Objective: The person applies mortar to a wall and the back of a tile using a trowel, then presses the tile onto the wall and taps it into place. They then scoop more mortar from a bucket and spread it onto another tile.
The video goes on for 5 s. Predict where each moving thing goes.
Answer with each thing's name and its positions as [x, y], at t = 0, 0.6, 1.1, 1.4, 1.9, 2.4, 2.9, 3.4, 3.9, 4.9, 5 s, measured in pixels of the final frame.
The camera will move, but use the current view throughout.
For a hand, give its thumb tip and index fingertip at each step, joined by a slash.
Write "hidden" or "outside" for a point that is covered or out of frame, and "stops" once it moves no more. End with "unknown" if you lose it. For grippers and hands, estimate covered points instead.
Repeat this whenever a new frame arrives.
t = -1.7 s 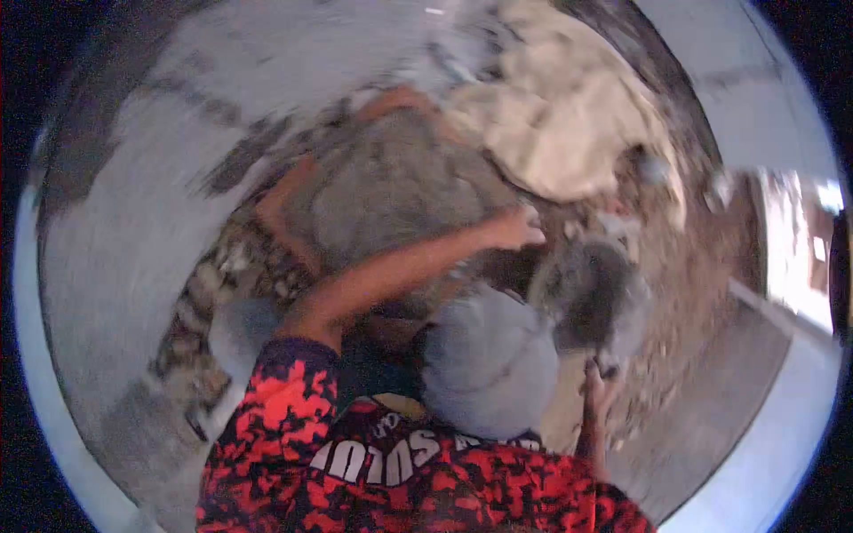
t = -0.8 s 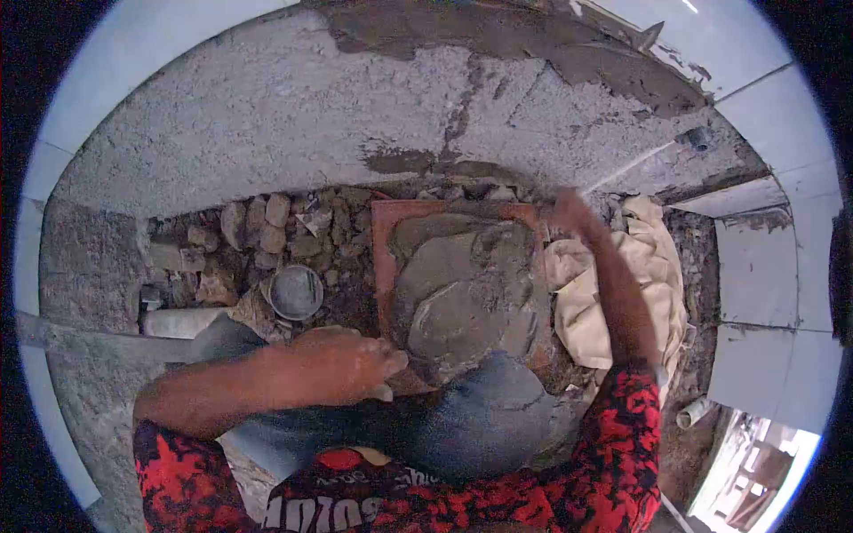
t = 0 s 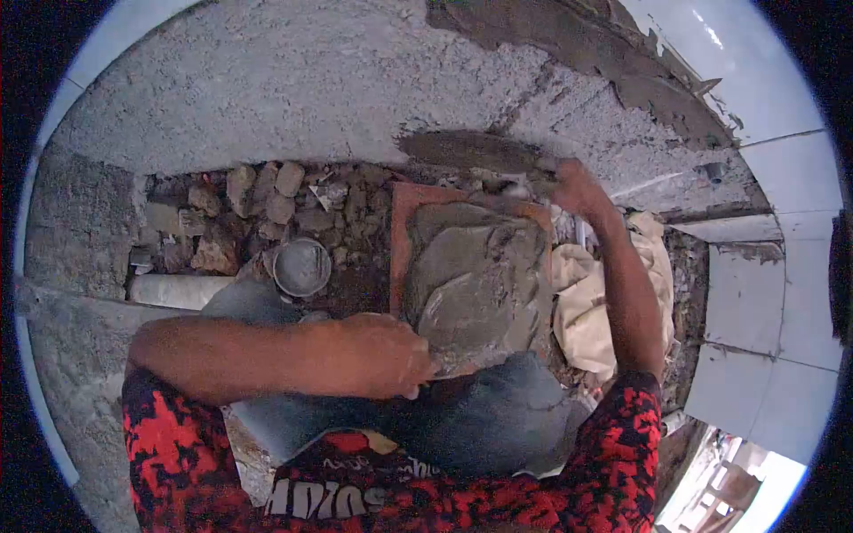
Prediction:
steel mortar trowel: [496, 156] [598, 472] [564, 458] [528, 469] [516, 471] [554, 462] [592, 279] [551, 205] [590, 175] [569, 185] [590, 179]
dark mortar bucket: [550, 433] [550, 433] [546, 446] [542, 451] [543, 449] [551, 433] stops
left hand: [415, 395]/[424, 367] [558, 355]/[551, 347] [558, 415]/[567, 408] [549, 441]/[561, 436] [547, 439]/[558, 431] [554, 379]/[552, 370] [476, 348]/[486, 317] [425, 350]/[417, 305] [430, 349]/[418, 310] [438, 359]/[439, 312] [438, 360]/[439, 313]
right hand: [537, 193]/[533, 173] [589, 517]/[599, 502] [559, 493]/[568, 477] [507, 494]/[521, 481] [480, 483]/[488, 481] [519, 479]/[527, 480] [592, 319]/[602, 304] [574, 243]/[578, 230] [623, 226]/[620, 209] [607, 219]/[611, 202] [625, 212]/[626, 198]

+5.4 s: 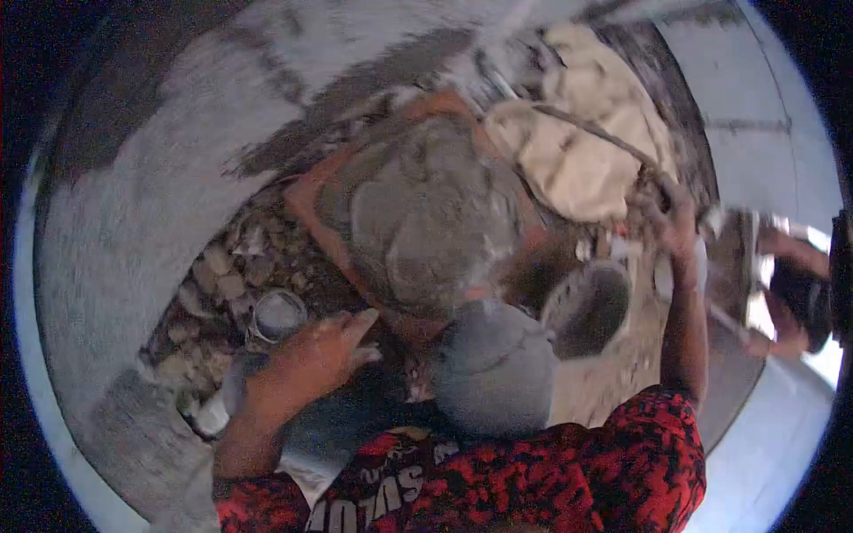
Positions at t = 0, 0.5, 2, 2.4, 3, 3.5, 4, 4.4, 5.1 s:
steel mortar trowel: [606, 137] [592, 346] [624, 362] [608, 367] [619, 360] [627, 355] [617, 368] [583, 385] [497, 419]
white bucket of cement powder: [670, 273] [670, 273] [670, 273] [670, 273] [670, 273] [675, 267] [720, 318] [663, 370] [381, 402]
left hand: [375, 362]/[371, 320] [414, 409]/[403, 382] outside/[298, 500] [557, 488]/[523, 474] [732, 324]/[725, 300] [719, 325]/[714, 308] [774, 352]/[768, 343] [748, 453]/[744, 436] [386, 480]/[375, 468]
right hand: [635, 202]/[643, 180] [578, 383]/[582, 379] [593, 412]/[591, 406] [593, 409]/[589, 401] [629, 410]/[612, 404] [625, 417]/[612, 403] [629, 404]/[615, 394] [607, 418]/[600, 408] [544, 464]/[544, 433]

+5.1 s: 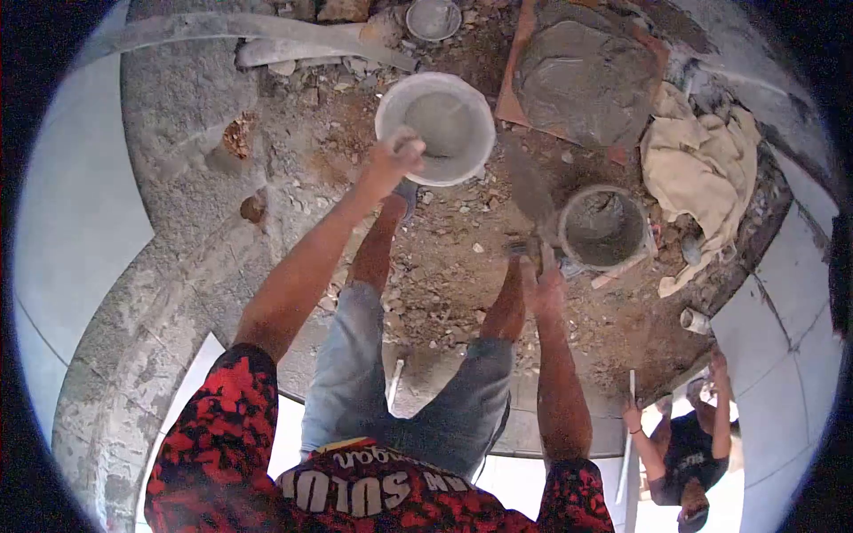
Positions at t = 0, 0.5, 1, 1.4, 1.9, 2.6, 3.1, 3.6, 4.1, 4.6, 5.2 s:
steel mortar trowel: [532, 193] [448, 135] [478, 137] [489, 143] [470, 168] [565, 127] [595, 121] [615, 88] [631, 102] [630, 126] [509, 147]
white bucket of cement powder: [435, 129] [438, 139] [460, 144] [461, 148] [459, 147] [447, 131] [435, 150] [443, 148] [450, 148] [456, 143] [467, 142]
left hand: [421, 150]/[417, 139] [386, 112]/[384, 114] [422, 114]/[413, 117] [424, 120]/[423, 129] [411, 114]/[414, 119] [392, 104]/[406, 109] [376, 129]/[392, 132] [385, 130]/[399, 133] [396, 126]/[401, 130] [404, 120]/[410, 124] [416, 117]/[417, 122]
right hand: [526, 260]/[545, 240] [453, 190]/[464, 174] [488, 188]/[495, 168] [498, 182]/[500, 160] [479, 194]/[488, 178] [556, 186]/[568, 174] [579, 144]/[584, 141] [603, 113]/[612, 107] [621, 124]/[622, 125] [620, 150]/[624, 150] [520, 197]/[525, 180]

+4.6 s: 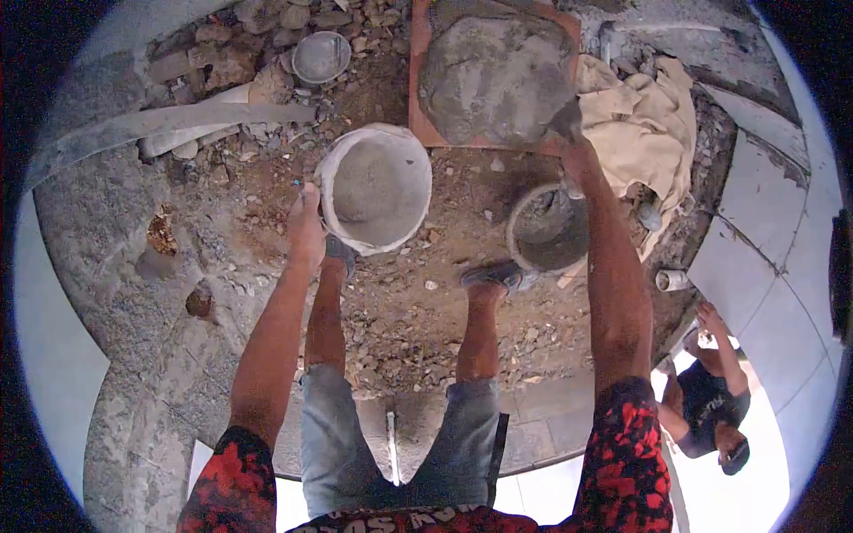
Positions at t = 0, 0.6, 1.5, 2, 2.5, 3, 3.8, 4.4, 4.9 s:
steel mortar trowel: [557, 115] [431, 178] [516, 141] [493, 104] [538, 61] [475, 141] [471, 171] [512, 77] [583, 81]
white bucket of cement powder: [375, 188] [382, 187] [370, 186] [360, 213] [370, 209] [374, 202] [378, 195] [359, 212] [375, 213]
left hand: [308, 184]/[319, 183] [318, 179]/[324, 181] [310, 185]/[319, 179] [299, 214]/[306, 214] [313, 214]/[320, 214] [318, 206]/[322, 207] [316, 195]/[326, 196] [301, 218]/[307, 218] [321, 219]/[322, 219]
right hand: [553, 145]/[556, 142] [456, 231]/[457, 210] [512, 205]/[519, 192] [500, 145]/[504, 134] [535, 99]/[538, 92] [513, 208]/[517, 183] [494, 251]/[490, 222] [514, 122]/[514, 109] [578, 119]/[584, 115]

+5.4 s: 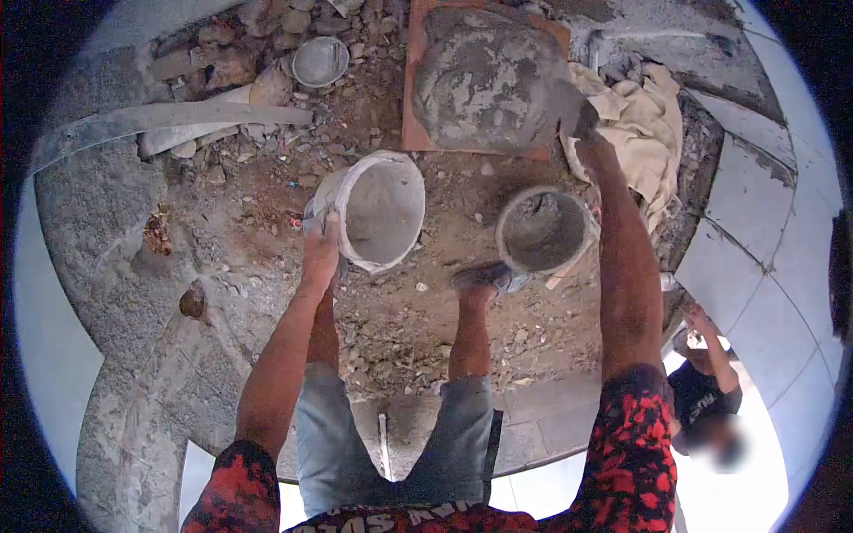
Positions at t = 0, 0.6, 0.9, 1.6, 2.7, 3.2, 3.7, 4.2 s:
steel mortar trowel: [574, 111] [590, 117] [557, 127] [540, 50] [448, 211] [504, 171] [504, 59] [457, 191]
white bucket of cement powder: [377, 212] [378, 209] [368, 205] [368, 204] [423, 220] [413, 150] [364, 125] [395, 154]
left hand: [334, 213]/[328, 209] [339, 239]/[327, 216] [334, 245]/[320, 218] [330, 256]/[316, 236] [368, 240]/[348, 198] [343, 171]/[328, 146] [296, 154]/[290, 135] [323, 169]/[323, 141]
right hand: [579, 140]/[583, 142] [542, 148]/[565, 146] [540, 162]/[558, 163] [500, 89]/[514, 87] [455, 269]/[463, 261] [510, 246]/[510, 229] [501, 92]/[499, 84] [468, 274]/[483, 244]

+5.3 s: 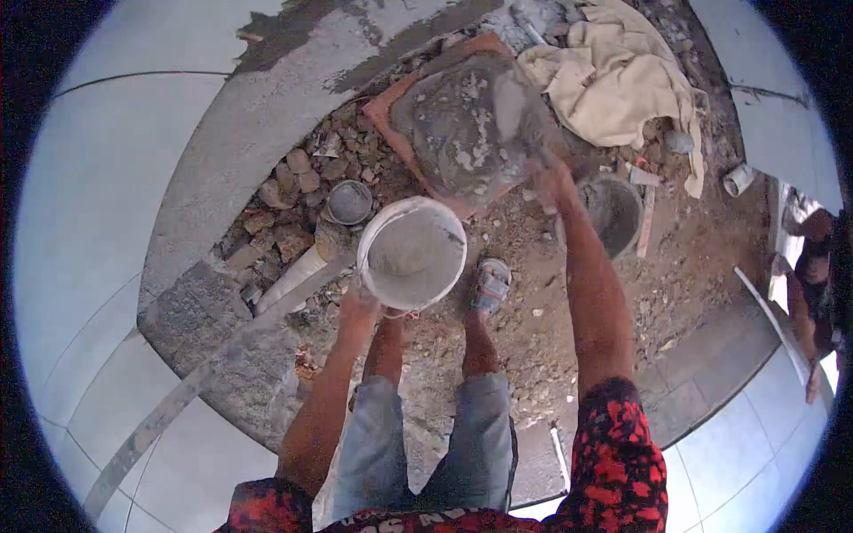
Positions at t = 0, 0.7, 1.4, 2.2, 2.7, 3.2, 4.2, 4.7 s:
steel mortar trowel: [520, 120] [447, 119] [518, 159] [591, 333] [602, 339] [609, 335] hidden hidden
white bucket of cement powder: [412, 253] [400, 262] [423, 257] [567, 315] [594, 312] [594, 312] hidden hidden
left hand: [378, 296]/[363, 276] [368, 306]/[359, 288] [389, 301]/[378, 276] [542, 330]/[536, 311] [543, 307]/[534, 302] [440, 245]/[438, 239] [393, 146]/[399, 146] [381, 136]/[397, 146]
right hand: [531, 166]/[529, 151] [472, 155]/[457, 142] [525, 194]/[531, 186] [574, 369]/[580, 358] [593, 368]/[596, 366] [549, 327]/[551, 318] [558, 116]/[559, 115] [545, 109]/[545, 112]

